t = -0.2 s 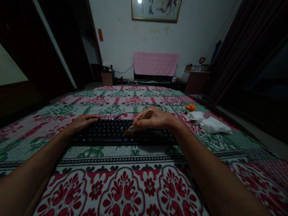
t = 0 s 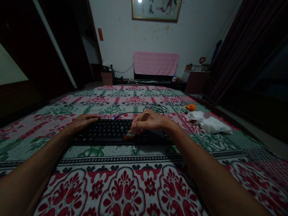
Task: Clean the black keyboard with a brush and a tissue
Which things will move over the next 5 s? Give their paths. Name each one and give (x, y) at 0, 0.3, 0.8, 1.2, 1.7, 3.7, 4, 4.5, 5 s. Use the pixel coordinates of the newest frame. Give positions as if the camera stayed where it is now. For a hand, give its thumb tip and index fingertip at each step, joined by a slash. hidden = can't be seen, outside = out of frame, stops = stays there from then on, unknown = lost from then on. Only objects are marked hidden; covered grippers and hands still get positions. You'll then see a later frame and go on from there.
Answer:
small wooden-handled brush: (135, 128) (148, 126) (163, 122) (171, 123) (166, 132) (180, 114) stops
left hand: (98, 119)/(100, 117) (98, 119)/(100, 117) (102, 119)/(103, 118) (117, 118)/(118, 117) (126, 116)/(127, 116) unknown
right hand: (134, 127)/(132, 131) (148, 125)/(147, 130) (162, 121)/(162, 126) (167, 120)/(169, 128) (161, 121)/(162, 128) (180, 116)/(177, 113) (192, 112)/(189, 109) (198, 120)/(196, 119) (196, 116)/(190, 111)

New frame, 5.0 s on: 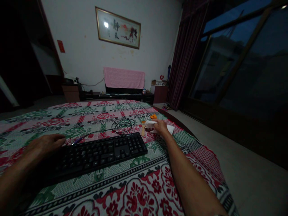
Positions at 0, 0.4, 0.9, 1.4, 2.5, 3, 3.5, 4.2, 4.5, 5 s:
small crumpled white tissue: (151, 124) (123, 125) (102, 134) (105, 138) (123, 131) (131, 131) (75, 141) (51, 149) (78, 143) (79, 150)
black keyboard: (92, 156) (92, 156) (92, 156) (92, 156) (92, 156) (92, 156) (92, 156) (92, 156) (92, 156) (103, 163)
right hand: (155, 125)/(151, 121) (131, 125)/(129, 128) (115, 131)/(109, 132) (114, 128)/(112, 135) (128, 129)/(127, 128) (136, 130)/(134, 129) (88, 138)/(79, 137) (66, 148)/(59, 148) (83, 140)/(83, 143) (85, 146)/(86, 149)

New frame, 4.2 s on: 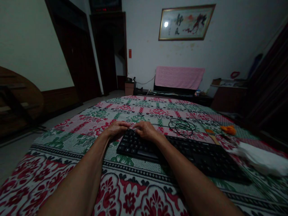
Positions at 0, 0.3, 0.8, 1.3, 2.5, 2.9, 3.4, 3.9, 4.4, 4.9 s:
small crumpled white tissue: (134, 128) (151, 130) (154, 137) (130, 137) (129, 134) (131, 136) (137, 138) (138, 141) (139, 136) (144, 136)
black keyboard: (170, 151) (170, 151) (175, 161) stops
left hand: (129, 130)/(130, 127) (129, 130)/(131, 127) (129, 136)/(133, 131) stops
right hand: (138, 131)/(133, 129) (150, 129)/(147, 131) (152, 135)/(151, 138) (132, 137)/(129, 140) (132, 136)/(129, 138) (134, 135)/(129, 136) (142, 135)/(136, 134) (142, 139)/(137, 140) (145, 134)/(137, 132) (147, 133)/(142, 134)

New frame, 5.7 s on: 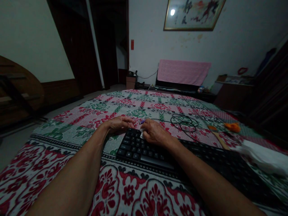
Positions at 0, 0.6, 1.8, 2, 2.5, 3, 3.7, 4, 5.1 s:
small crumpled white tissue: (142, 135) hidden (141, 125) (140, 123) (138, 127) (138, 126) (133, 128) (138, 128) (142, 128)
left hand: (130, 129)/(135, 124) (130, 129)/(135, 124) (142, 127)/(144, 124) (139, 125)/(140, 123) (136, 128)/(139, 128) (139, 127)/(139, 128) (131, 128)/(134, 128) (136, 127)/(139, 128) (137, 127)/(142, 127)
right hand: (145, 132)/(142, 132) (146, 133)/(142, 135) (143, 121)/(144, 122) (147, 134)/(146, 126) (157, 176)/(147, 132) (148, 167)/(149, 129) (148, 167)/(148, 131) (148, 167)/(148, 131) (148, 166)/(150, 130)

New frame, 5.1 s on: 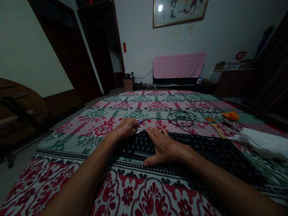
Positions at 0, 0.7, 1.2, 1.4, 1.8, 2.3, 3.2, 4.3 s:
small crumpled white tissue: (139, 130) (134, 132) (133, 132) (128, 127) (126, 134) (125, 131) (123, 133) (130, 132)
left hand: (133, 129)/(139, 128) (128, 130)/(135, 131) (127, 132)/(133, 133) (125, 129)/(128, 129) (124, 134)/(125, 135) (122, 132)/(124, 132) (124, 137)/(125, 134) (127, 131)/(130, 132)
right hand: (145, 166)/(146, 130) (152, 169)/(147, 130) unknown

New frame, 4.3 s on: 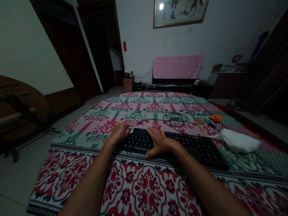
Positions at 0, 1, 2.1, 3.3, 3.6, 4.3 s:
small crumpled white tissue: (130, 130) (133, 130) (135, 130) (137, 129) (137, 129) (140, 127)
left hand: (128, 130)/(130, 130) (130, 130)/(133, 130) (134, 130)/(137, 129) (134, 130)/(138, 130) (134, 128)/(137, 126) (138, 127)/(137, 131)

